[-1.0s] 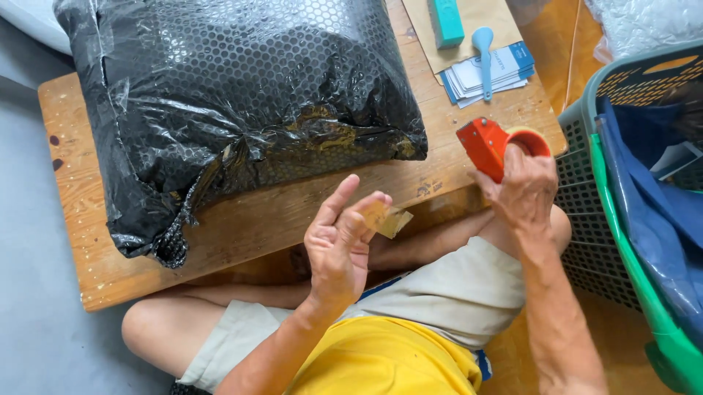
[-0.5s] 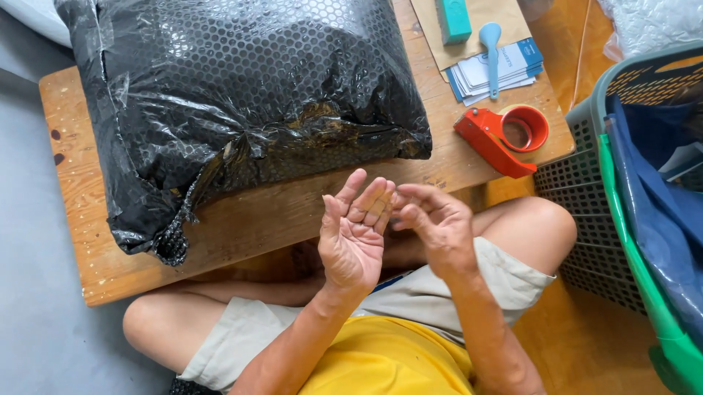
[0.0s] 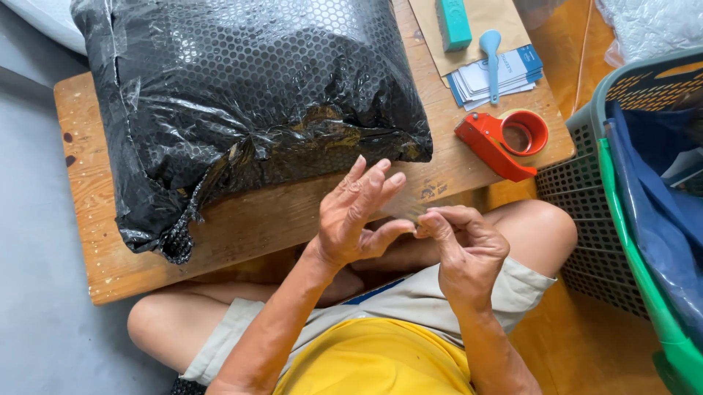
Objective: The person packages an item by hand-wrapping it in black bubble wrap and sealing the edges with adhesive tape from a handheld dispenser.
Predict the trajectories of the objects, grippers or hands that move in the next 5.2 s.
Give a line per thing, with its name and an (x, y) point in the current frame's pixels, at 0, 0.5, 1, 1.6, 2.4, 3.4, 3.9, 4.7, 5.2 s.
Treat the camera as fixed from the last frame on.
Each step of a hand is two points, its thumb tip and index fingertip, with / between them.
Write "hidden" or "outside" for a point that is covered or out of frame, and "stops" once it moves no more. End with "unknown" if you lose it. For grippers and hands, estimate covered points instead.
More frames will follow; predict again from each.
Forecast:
strip of brownish adhesive tape: (404, 216) (444, 192) (382, 143) (374, 135) (379, 139) (372, 125) stops
left hand: (418, 225)/(386, 175) (383, 138)/(384, 123) (374, 120)/(378, 101) (364, 136)/(375, 96) (360, 139)/(364, 103) (362, 130)/(353, 96) (363, 127)/(324, 69) (356, 112)/(315, 66) (360, 116)/(304, 47)
right hand: (430, 217)/(431, 215) (468, 173)/(473, 168) (397, 144)/(402, 142) (388, 140)/(393, 132) (385, 148)/(403, 126) (378, 127)/(390, 129) (375, 123)/(420, 109) (374, 118)/(420, 97) (382, 120)/(404, 106)

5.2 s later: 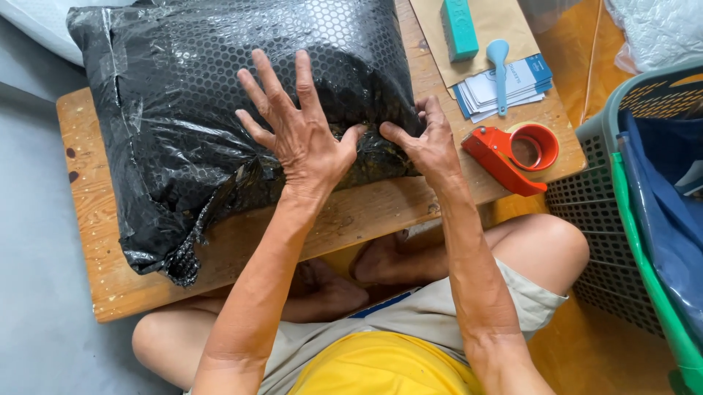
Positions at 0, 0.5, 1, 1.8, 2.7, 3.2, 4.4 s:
left hand: (360, 123)/(301, 55) (357, 126)/(290, 62) (357, 128)/(288, 66) (361, 136)/(291, 66) (352, 134)/(292, 65) (352, 111)/(295, 71) (355, 109)/(309, 74)
right hand: (383, 128)/(405, 112) (385, 125)/(428, 106) (389, 131)/(417, 102) (374, 148)/(403, 101) (401, 135)/(411, 103) (398, 117)/(403, 102) (383, 137)/(409, 114)

